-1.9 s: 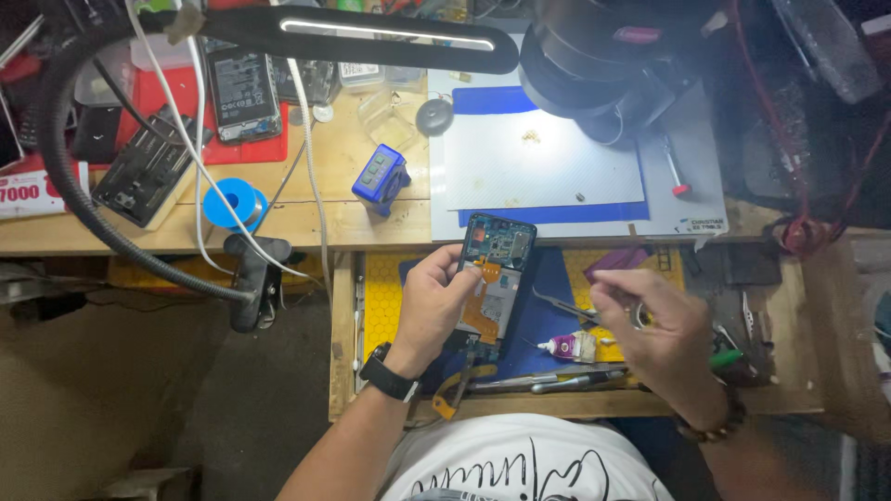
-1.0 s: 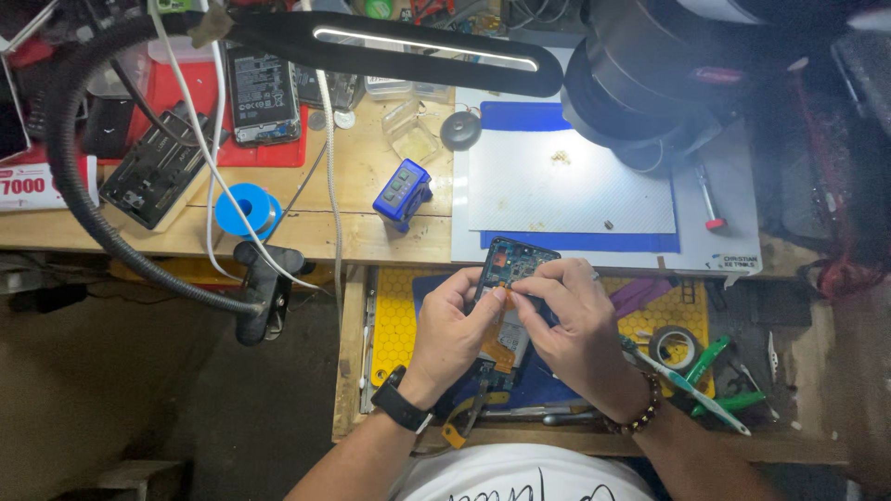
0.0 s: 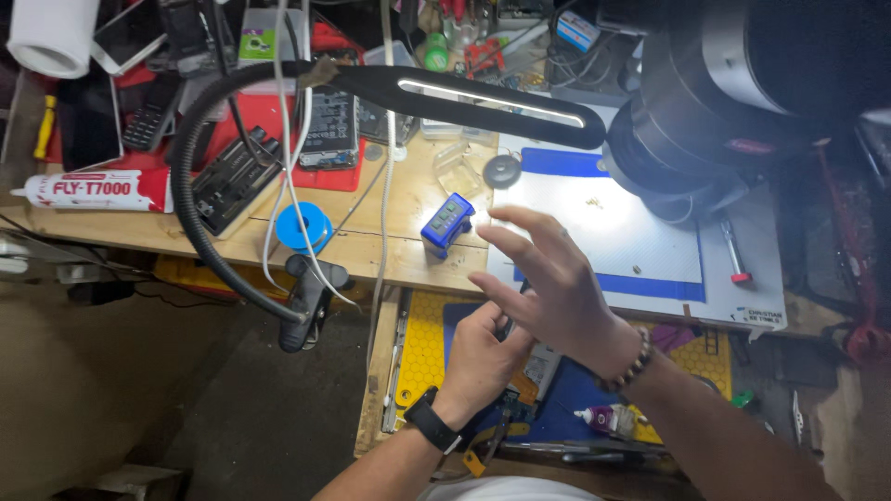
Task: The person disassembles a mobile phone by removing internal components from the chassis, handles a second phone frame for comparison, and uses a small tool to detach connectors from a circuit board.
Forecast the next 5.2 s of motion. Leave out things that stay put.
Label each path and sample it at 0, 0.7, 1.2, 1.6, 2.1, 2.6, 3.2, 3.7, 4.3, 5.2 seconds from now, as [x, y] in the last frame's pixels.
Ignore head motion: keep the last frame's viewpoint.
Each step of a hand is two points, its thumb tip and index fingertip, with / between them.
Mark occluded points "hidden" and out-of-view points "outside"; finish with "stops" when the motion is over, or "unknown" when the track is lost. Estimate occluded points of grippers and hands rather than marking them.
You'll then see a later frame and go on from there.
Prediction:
right hand: [474, 282]/[485, 237] [446, 256]/[448, 206] [463, 234]/[449, 211] [460, 228]/[450, 208] [468, 232]/[451, 213] [558, 295]/[558, 281] [542, 339]/[542, 325] [534, 335]/[538, 324] [566, 337]/[570, 324] [548, 335]/[558, 310]

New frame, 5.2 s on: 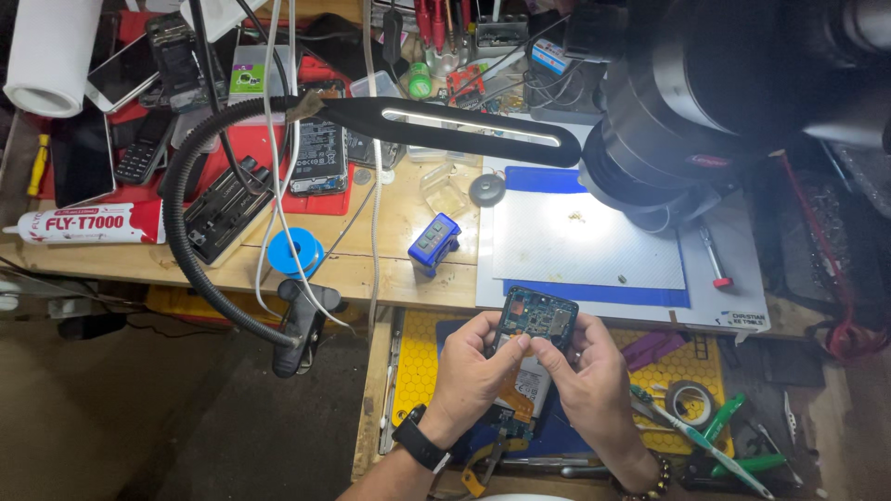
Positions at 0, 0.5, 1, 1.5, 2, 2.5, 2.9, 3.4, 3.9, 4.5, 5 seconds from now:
opened phone chassis: [528, 366] [530, 367] [506, 350] [480, 338] [481, 340] [482, 334] [483, 335] [485, 339] [478, 338] [487, 343] [488, 351]
blue-green phone circuit board: [540, 317] [544, 320] [507, 300] [474, 287] [476, 290] [478, 285] [479, 287] [482, 293] [473, 291] [486, 295] [489, 301]
charging cable with yellow tag: [487, 468] [485, 465] [495, 468] [487, 488] [497, 481] [486, 464] stops
left hand: [524, 337]/[525, 329] [527, 342]/[528, 333] [498, 324]/[500, 312] [472, 315]/[473, 303] [471, 313]/[472, 300] [469, 309]/[470, 293] [468, 312]/[471, 296] [478, 320]/[477, 300] [482, 325]/[472, 303] [491, 331]/[483, 305] [491, 334]/[487, 308]
right hand: [538, 343]/[547, 318] [541, 341]/[536, 325] [516, 427]/[509, 421] [494, 453]/[483, 457] [495, 449]/[482, 446] [494, 448]/[479, 432] [494, 444]/[481, 430] [493, 449]/[485, 439] [494, 444]/[485, 435] [496, 436]/[489, 436] [493, 429]/[484, 433]

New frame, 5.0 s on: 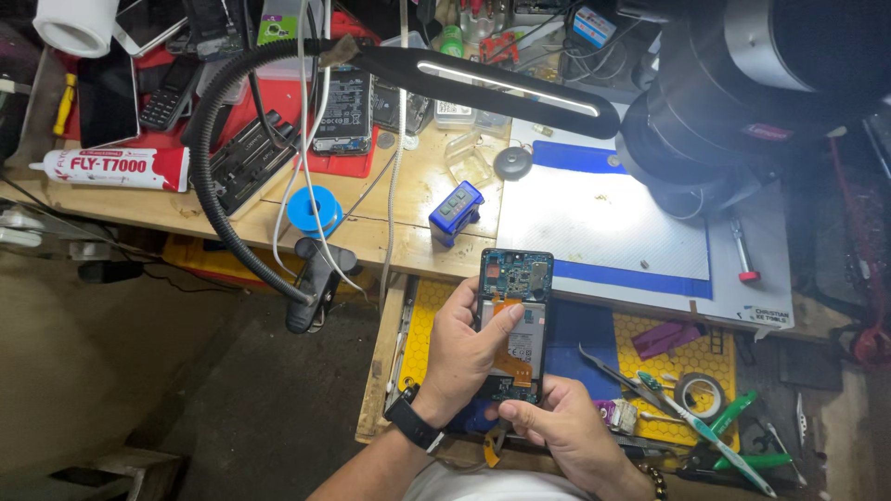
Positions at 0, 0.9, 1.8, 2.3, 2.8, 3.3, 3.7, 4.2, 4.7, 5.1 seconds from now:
opened phone chassis: [511, 326] [512, 328] [511, 323] [512, 323] [509, 317] [513, 329] [516, 339] [533, 340] [550, 348] [546, 350]
blue-green phone circuit board: [517, 276] [517, 278] [515, 272] [516, 271] [510, 264] [518, 275] [527, 289] [548, 293] [564, 299] [561, 300]
charging cable with yellow tag: [496, 441] [494, 444] [494, 441] [494, 441] [481, 476] hidden hidden hidden hidden hidden
left hand: [517, 308]/[513, 283] [515, 310]/[513, 287] [513, 302]/[512, 278] [514, 300]/[513, 275] [510, 293]/[508, 272] [516, 308]/[516, 285] [519, 320]/[521, 298] [530, 312]/[540, 304] [533, 315]/[555, 301] [544, 323]/[552, 312]
right hand: [506, 405]/[496, 409] [505, 407]/[496, 409] [505, 410]/[497, 421] [505, 409]/[497, 417] [493, 463]/[485, 462] outside outside [543, 425]/[539, 415] [567, 340]/[573, 317] [563, 337]/[569, 321]

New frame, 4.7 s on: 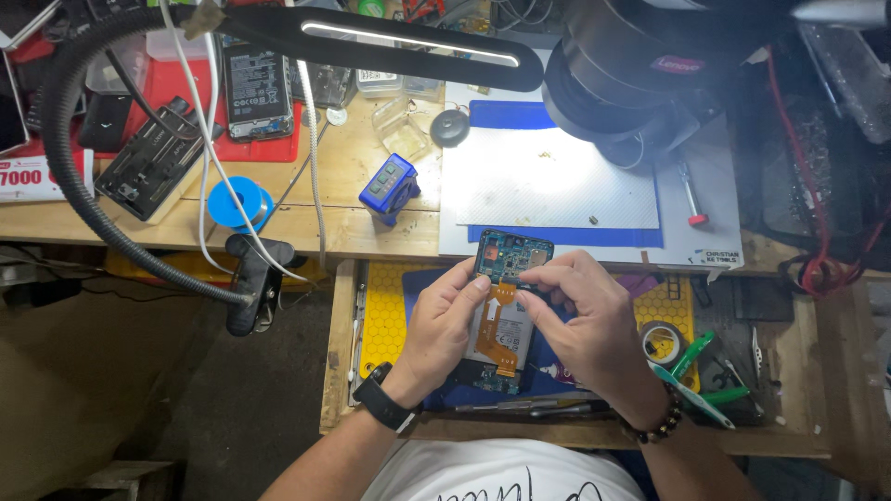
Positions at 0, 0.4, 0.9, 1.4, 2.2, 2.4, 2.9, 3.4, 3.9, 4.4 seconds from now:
opened phone chassis: [504, 310] [501, 312] [505, 315] [504, 315] [505, 324] [504, 326] [497, 334] [485, 341] [489, 327] [493, 323]
blue-green phone circuit board: [514, 257] [511, 260] [512, 262] [513, 263] [516, 272] [516, 275] [526, 286] [555, 220] [543, 180] [545, 173]
left hand: [484, 279]/[506, 261] [497, 286]/[504, 273] [502, 287]/[506, 278] [502, 288]/[505, 273] [505, 311]/[509, 276] [503, 313]/[510, 277] [499, 315]/[509, 287] [496, 325]/[500, 286] [503, 343]/[494, 286] [502, 358]/[488, 278]
right hand: [520, 300]/[523, 276] [515, 297]/[519, 280] [516, 289]/[524, 285] [515, 289]/[523, 286] [532, 299]/[543, 251] [529, 301]/[541, 255] [550, 285]/[550, 273] [586, 232]/[579, 220] [573, 194]/[567, 179] [552, 212]/[570, 172]

